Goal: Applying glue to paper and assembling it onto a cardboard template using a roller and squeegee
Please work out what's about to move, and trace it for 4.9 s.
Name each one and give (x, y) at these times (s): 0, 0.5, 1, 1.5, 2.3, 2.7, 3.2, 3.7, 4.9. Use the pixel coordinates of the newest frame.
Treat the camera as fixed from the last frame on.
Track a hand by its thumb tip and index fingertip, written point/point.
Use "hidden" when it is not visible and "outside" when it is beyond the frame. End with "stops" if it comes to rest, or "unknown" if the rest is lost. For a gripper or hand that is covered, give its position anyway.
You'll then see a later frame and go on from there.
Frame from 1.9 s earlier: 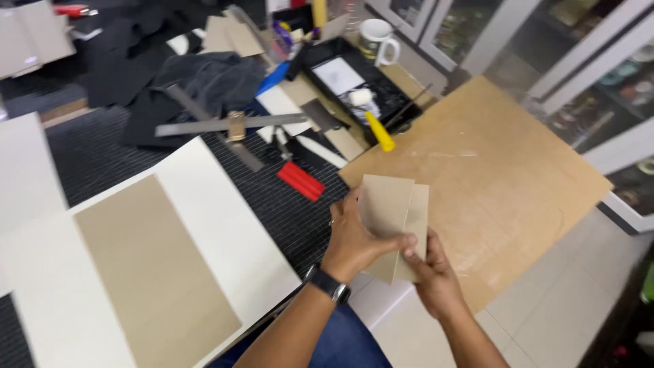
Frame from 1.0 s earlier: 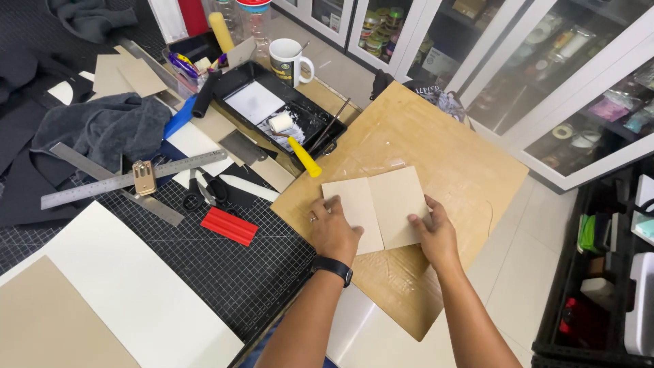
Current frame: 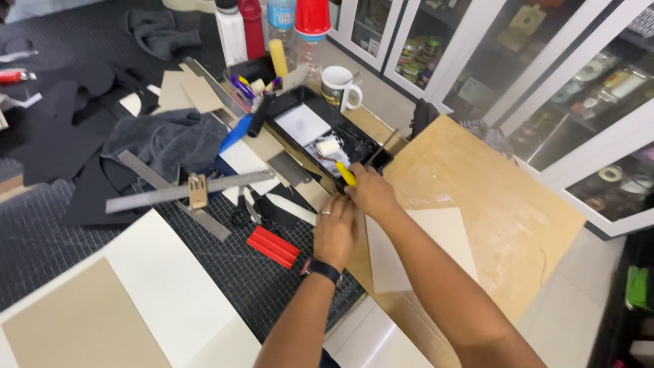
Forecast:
glue roller with yellow handle: (342, 169) (316, 121) (328, 130) (336, 126) (339, 141) (349, 149) (338, 138) (464, 234) (450, 222)
left hand: (352, 220)/(355, 201) (354, 215)/(357, 195) (359, 213)/(357, 193) (357, 216)/(359, 196) (357, 223)/(358, 198) (354, 223)/(357, 199) (352, 221)/(356, 198) (377, 279)/(377, 256) (386, 292)/(370, 258)
right hand: (348, 190)/(351, 169) (325, 126)/(324, 119) (335, 131)/(335, 130) (343, 129)/(342, 122) (345, 147)/(345, 140) (357, 150)/(357, 142) (343, 145)/(343, 137) (477, 260)/(478, 233) (462, 233)/(459, 223)

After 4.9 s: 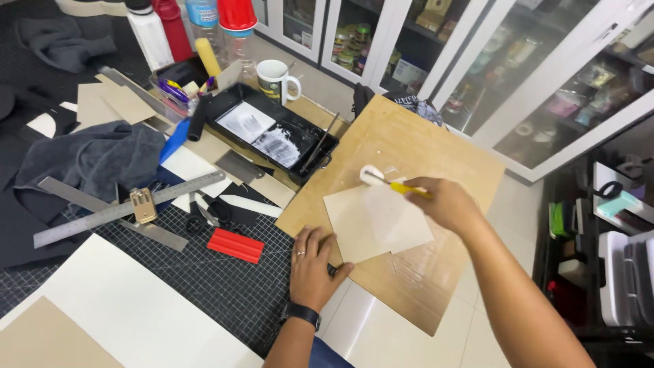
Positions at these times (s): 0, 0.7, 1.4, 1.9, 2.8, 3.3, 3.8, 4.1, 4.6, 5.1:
glue roller with yellow handle: (398, 187) (254, 111) (286, 128) (287, 133) (334, 147) (379, 218) (372, 208) (377, 241) (357, 215) (349, 213)
left hand: (353, 264)/(334, 236) (351, 265)/(332, 239) (351, 261)/(331, 235) (351, 261)/(331, 235) (354, 264)/(333, 238) (349, 263)/(335, 238) (351, 266)/(331, 240) (351, 265)/(328, 239) (356, 271)/(322, 237) (360, 281)/(317, 228)
right hand: (409, 195)/(405, 187) (258, 115)/(255, 107) (295, 130)/(292, 128) (292, 137)/(291, 134) (345, 153)/(340, 143) (387, 233)/(387, 218) (381, 222)/(378, 212) (388, 256)/(387, 247) (365, 228)/(365, 219) (358, 223)/(360, 220)

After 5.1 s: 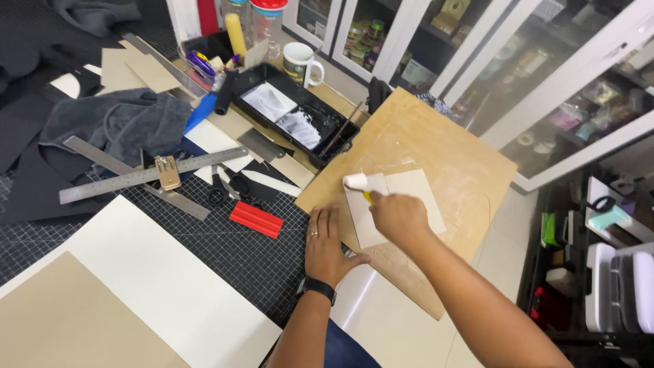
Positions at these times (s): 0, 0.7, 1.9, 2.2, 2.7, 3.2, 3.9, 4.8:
glue roller with yellow handle: (368, 196) (385, 256) (388, 198) (413, 238) (426, 238) (432, 225) (438, 203) (436, 185)
right hand: (376, 206)/(377, 204) (399, 277)/(394, 268) (399, 210)/(396, 203) (425, 251)/(423, 245) (440, 251)/(436, 245) (446, 235)/(441, 229) (449, 217)/(443, 208) (443, 193)/(438, 185)

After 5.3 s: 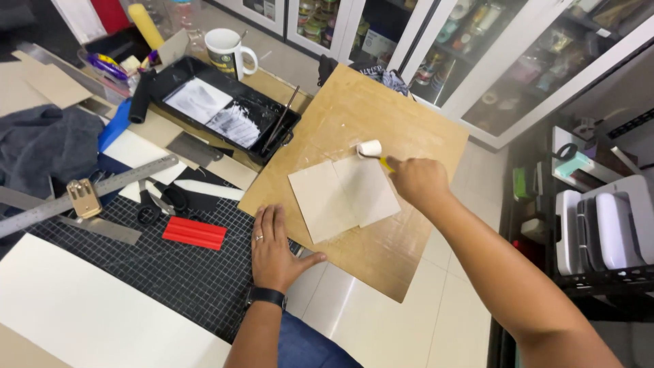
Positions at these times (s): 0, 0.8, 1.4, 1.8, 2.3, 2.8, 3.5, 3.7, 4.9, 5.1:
glue roller with yellow handle: (386, 163) (390, 160) (392, 200) (395, 226) (389, 228) (379, 229) (328, 173) (340, 203) (317, 213) (340, 257)
left hand: (328, 259)/(281, 207) (327, 258)/(282, 206) (327, 257)/(282, 206) (328, 256)/(283, 205) (327, 256)/(282, 205) (326, 257)/(282, 205) (326, 258)/(281, 207) (326, 259)/(280, 206) (294, 241)/(277, 205) (283, 238)/(276, 205)
right hand: (395, 175)/(389, 164) (400, 178)/(394, 165) (400, 211)/(402, 204) (413, 241)/(403, 229) (403, 242)/(396, 232) (394, 244)/(387, 231) (337, 188)/(332, 176) (350, 213)/(347, 206) (330, 227)/(327, 215) (351, 271)/(352, 257)

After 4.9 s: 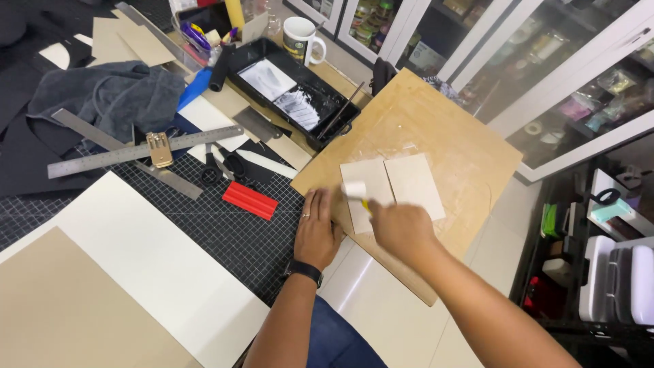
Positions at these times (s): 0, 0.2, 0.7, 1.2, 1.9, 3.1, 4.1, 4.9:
glue roller with yellow handle: (366, 204) (382, 250) (408, 221) (396, 217) (396, 201) (481, 191) (417, 169) (448, 145)
left hand: (338, 227)/(329, 190) (328, 222)/(329, 189) stops
right hand: (377, 220)/(374, 208) (391, 265)/(393, 252) (437, 232)/(418, 216) (424, 220)/(404, 215) (424, 204)/(407, 198) (505, 193)/(492, 187) (436, 171)/(423, 162) (466, 144)/(453, 139)

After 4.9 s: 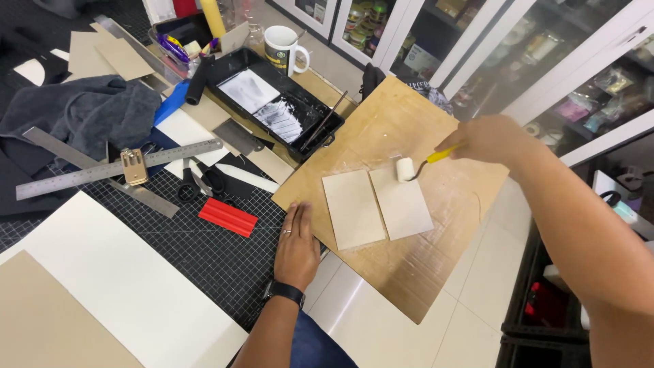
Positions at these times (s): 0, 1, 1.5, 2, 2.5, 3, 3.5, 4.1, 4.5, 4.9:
small beige cardboard rectangle: (354, 210) (354, 210) (354, 210) (354, 210) (358, 210) (360, 208) (329, 217) (260, 302) (179, 348) (131, 316)
glue roller with yellow handle: (433, 157) (447, 235) (327, 130) (301, 128) stops
left hand: (308, 237)/(310, 205) (308, 236)/(311, 205) (310, 238)/(308, 206) (318, 235)/(312, 204) (332, 217)/(309, 202) (340, 217)/(318, 202) (301, 231)/(276, 214) (205, 351)/(190, 315) outside/(114, 361) outside/(44, 345)
right hand: (452, 157)/(439, 150) (459, 257)/(453, 239) (335, 145)/(334, 130) (397, 168)/(409, 145) (461, 244)/(480, 248) (464, 246)/(485, 246) (431, 250)/(432, 233) (294, 289)/(258, 282) (176, 346)/(146, 316) (107, 350)/(118, 282)

